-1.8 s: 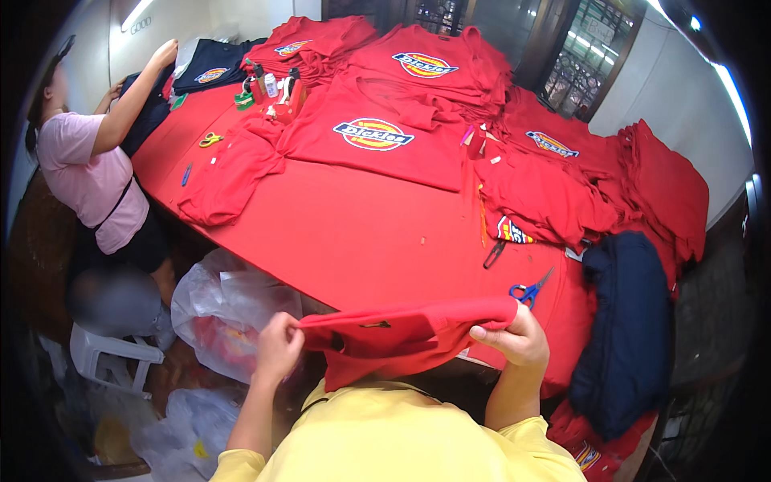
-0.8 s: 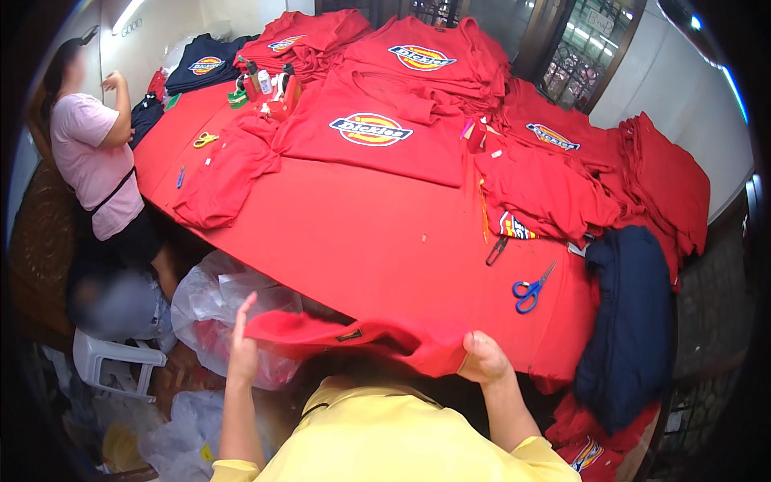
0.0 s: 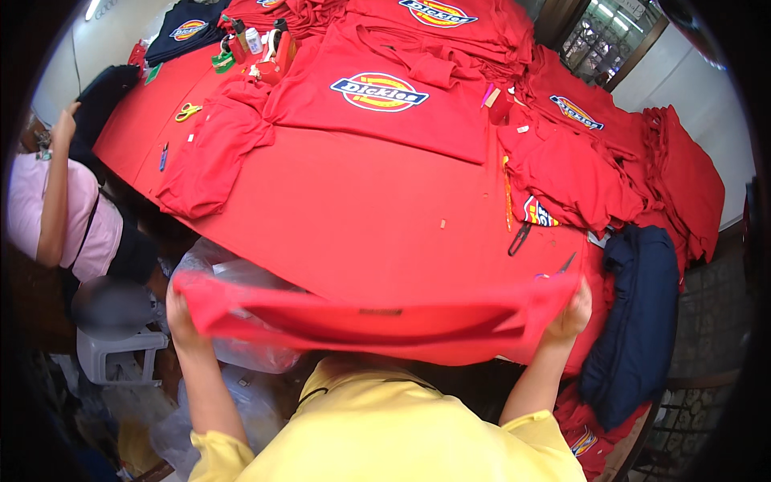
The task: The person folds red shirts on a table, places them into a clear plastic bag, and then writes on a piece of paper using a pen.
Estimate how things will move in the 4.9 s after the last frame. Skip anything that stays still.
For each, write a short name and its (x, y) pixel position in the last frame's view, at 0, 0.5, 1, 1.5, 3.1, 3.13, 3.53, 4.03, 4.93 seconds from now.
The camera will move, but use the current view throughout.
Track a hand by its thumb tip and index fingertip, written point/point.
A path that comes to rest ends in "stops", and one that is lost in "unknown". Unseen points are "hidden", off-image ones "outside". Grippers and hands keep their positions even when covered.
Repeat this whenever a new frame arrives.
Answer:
red Dickies T-shirt: (379, 321) (380, 247) (381, 243) (376, 240) (381, 233) (377, 233) (360, 235) (357, 233) (331, 240)
left hand: (189, 293)/(204, 265) (312, 155)/(300, 153) (337, 146)/(325, 144) (337, 143)/(323, 139) (335, 130)/(323, 125) (330, 129)/(318, 125) (282, 274)/(270, 265) (296, 289)/(286, 288) (239, 269)/(229, 255)
right hand: (572, 300)/(559, 271) (484, 190)/(495, 182) (466, 175)/(474, 179) (459, 177)/(468, 173) (464, 165)/(476, 164) (464, 162)/(476, 160) (321, 152)/(318, 145) (320, 138)/(327, 136) (331, 134)/(337, 132)

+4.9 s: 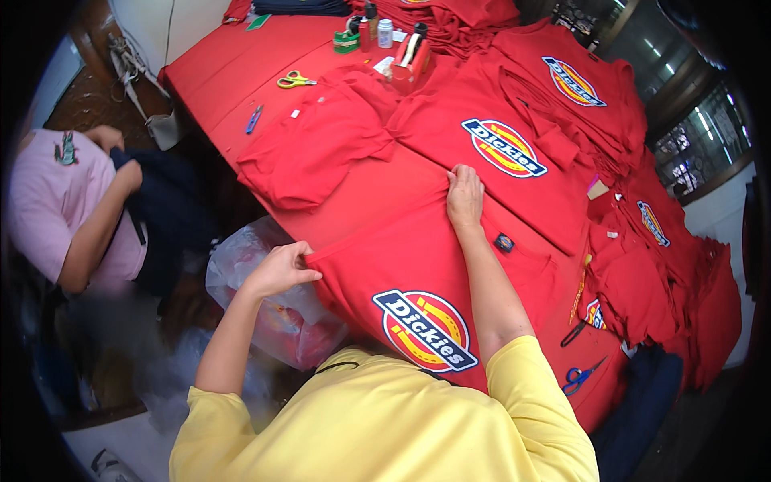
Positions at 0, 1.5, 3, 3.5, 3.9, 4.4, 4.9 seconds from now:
red Dickies T-shirt: (419, 280) (482, 290) (476, 228) (464, 239) (462, 255) (476, 264) (453, 362)
left hand: (317, 275)/(311, 257) (457, 334)/(451, 316) (379, 261)/(384, 221) (307, 232)/(311, 223) (289, 275)/(308, 266) (291, 262)/(297, 257) (254, 165)/(273, 150)
right hand: (450, 172)/(455, 172) (481, 338)/(471, 323) (508, 336)/(522, 315) (528, 373)/(536, 363) (529, 405)/(534, 390) (520, 402)/(522, 398) (599, 421)/(610, 406)

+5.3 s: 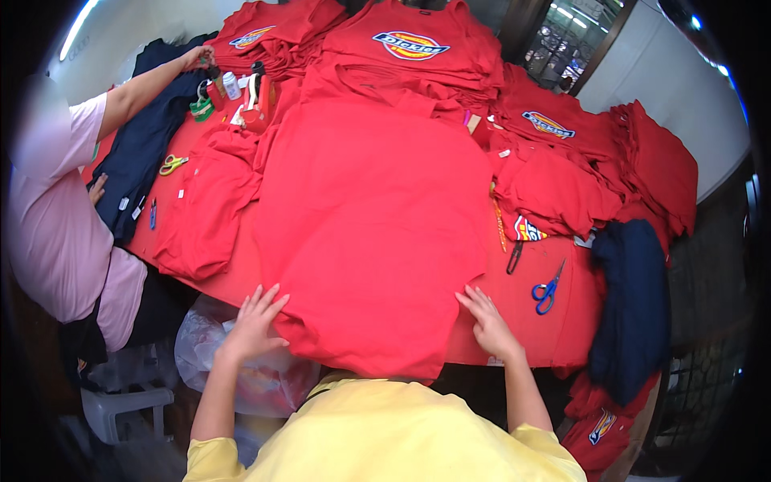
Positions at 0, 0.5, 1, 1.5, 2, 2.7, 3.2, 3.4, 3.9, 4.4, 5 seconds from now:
red Dickies T-shirt: (371, 235) (370, 242) (367, 203) (369, 84) (370, 132) (382, 135) (380, 133) (376, 125) (374, 125) (381, 251) (379, 252)
stack of folded red shirts: (379, 87) (379, 87) (379, 87) (379, 87) (379, 87) (379, 87) (379, 87) (379, 87) (384, 113) (378, 188) (362, 225)
left hand: (284, 343)/(287, 300) (289, 312)/(297, 312) (254, 252)/(244, 262) (161, 50)/(172, 42) (255, 164)/(254, 161) (360, 176)/(350, 156) (371, 202)/(367, 169) (342, 183)/(347, 158) (328, 175)/(342, 154) (315, 255)/(298, 219) (295, 268)/(273, 239)
right hand: (477, 322)/(458, 297) (462, 290)/(450, 285) (513, 271)/(514, 276) (605, 105)/(601, 97) (478, 196)/(478, 195) (487, 183)/(496, 192) (474, 167)/(480, 169) (477, 125)/(484, 127) (454, 142)/(453, 133) (487, 286)/(501, 254) (464, 257)/(499, 245)

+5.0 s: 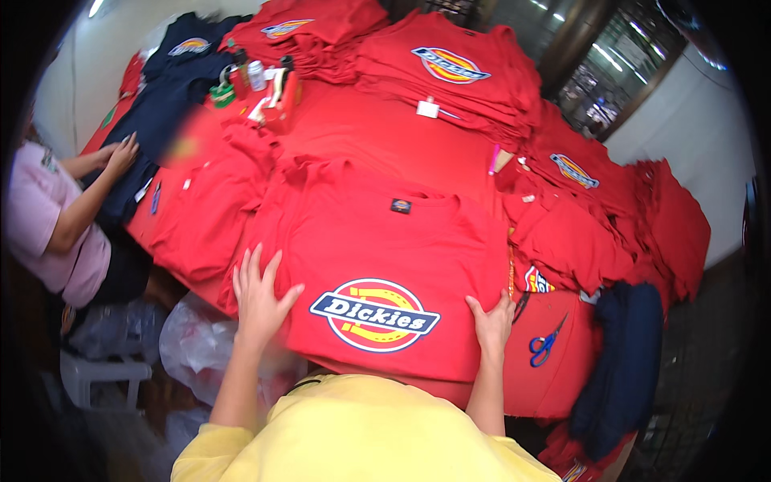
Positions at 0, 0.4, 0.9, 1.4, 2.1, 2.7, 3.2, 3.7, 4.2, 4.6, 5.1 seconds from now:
red Dickies T-shirt: (383, 283) (383, 272) (427, 354) (348, 345) (357, 406) (193, 419) (137, 415) (194, 407) (109, 353) (213, 380) (210, 363)
stack of folded red shirts: (373, 277) (354, 278) (400, 370) (304, 378) (301, 431) (146, 432) (89, 421) (141, 416) (93, 364) (186, 389) (183, 373)
clear plastic bag with white tag: (217, 349) (217, 349) (213, 370) (195, 383) (177, 404) (151, 392) (161, 363) (159, 376) (162, 405) (181, 395) (182, 389)
left hand: (293, 286)/(275, 252) (274, 381)/(248, 372) (288, 355)/(271, 334) (243, 383)/(240, 373) (148, 415)/(139, 404) (173, 361)/(171, 345) (152, 315)/(150, 282) (140, 402)/(139, 383) (141, 414)/(123, 381) (127, 392)/(123, 359) (128, 396)/(121, 361)
right hand: (469, 299)/(506, 291) (465, 300)/(462, 279) (540, 360)/(544, 316) (437, 415)/(454, 361) (395, 417)/(412, 376) (204, 443)/(204, 411) (137, 408)/(129, 378) (208, 423)/(220, 395) (102, 332)/(107, 306) (232, 395)/(245, 380) (243, 388)/(254, 362)

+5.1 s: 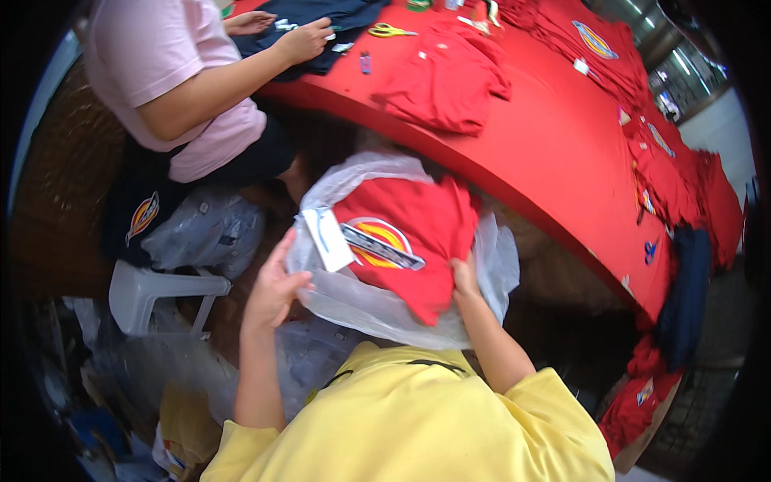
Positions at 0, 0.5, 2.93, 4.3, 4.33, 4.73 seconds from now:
clear plastic bag with white tag: (398, 259) (410, 263) (317, 246) stops
white paper pad: hidden hidden hidden (563, 115) (563, 116) (560, 132)
left hand: (310, 278)/(296, 233) (319, 304)/(308, 254) unknown
right hand: (446, 262)/(453, 237) (468, 260)/(483, 251) (627, 201)/(629, 199) outside outside outside

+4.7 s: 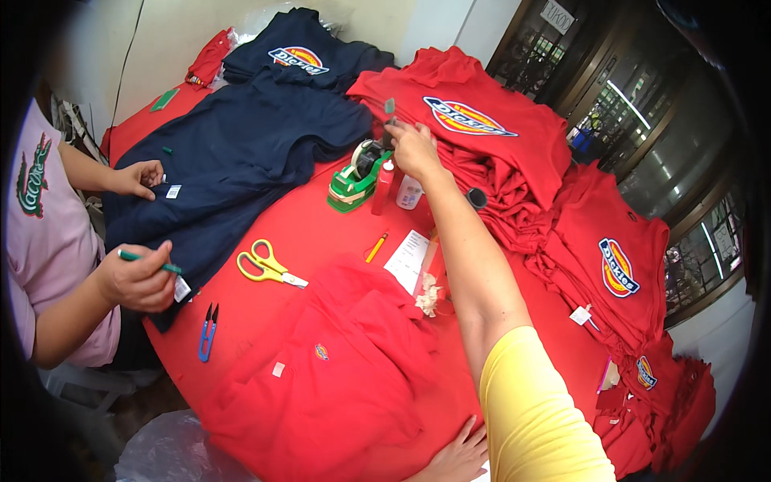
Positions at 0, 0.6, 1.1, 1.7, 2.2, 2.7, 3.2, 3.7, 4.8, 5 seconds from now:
white paper pad: (485, 470) (504, 456) (504, 456) (498, 446) (499, 445) (498, 446) (498, 446) (502, 449) (500, 445) (504, 437)
black ballpoint pen: (393, 123) (541, 386) (582, 468) (524, 429) (520, 436) (521, 433) (514, 433) (537, 433) (522, 464) (535, 463)
left hand: (482, 470)/(497, 439) (481, 433)/(473, 401) outside (473, 452)/(490, 436) (473, 454)/(491, 442) (475, 455)/(493, 442) (475, 455)/(493, 442) (486, 457)/(495, 447) (472, 454)/(460, 431) (472, 441)/(472, 434)
right hand: (394, 141)/(386, 125) (527, 383)/(513, 386) (576, 464)/(562, 470) (523, 416)/(514, 410) (514, 421)/(508, 419) (514, 419)/(505, 425) (510, 419)/(504, 426) (533, 418)/(516, 428) (518, 451)/(501, 458) (535, 451)/(524, 453)

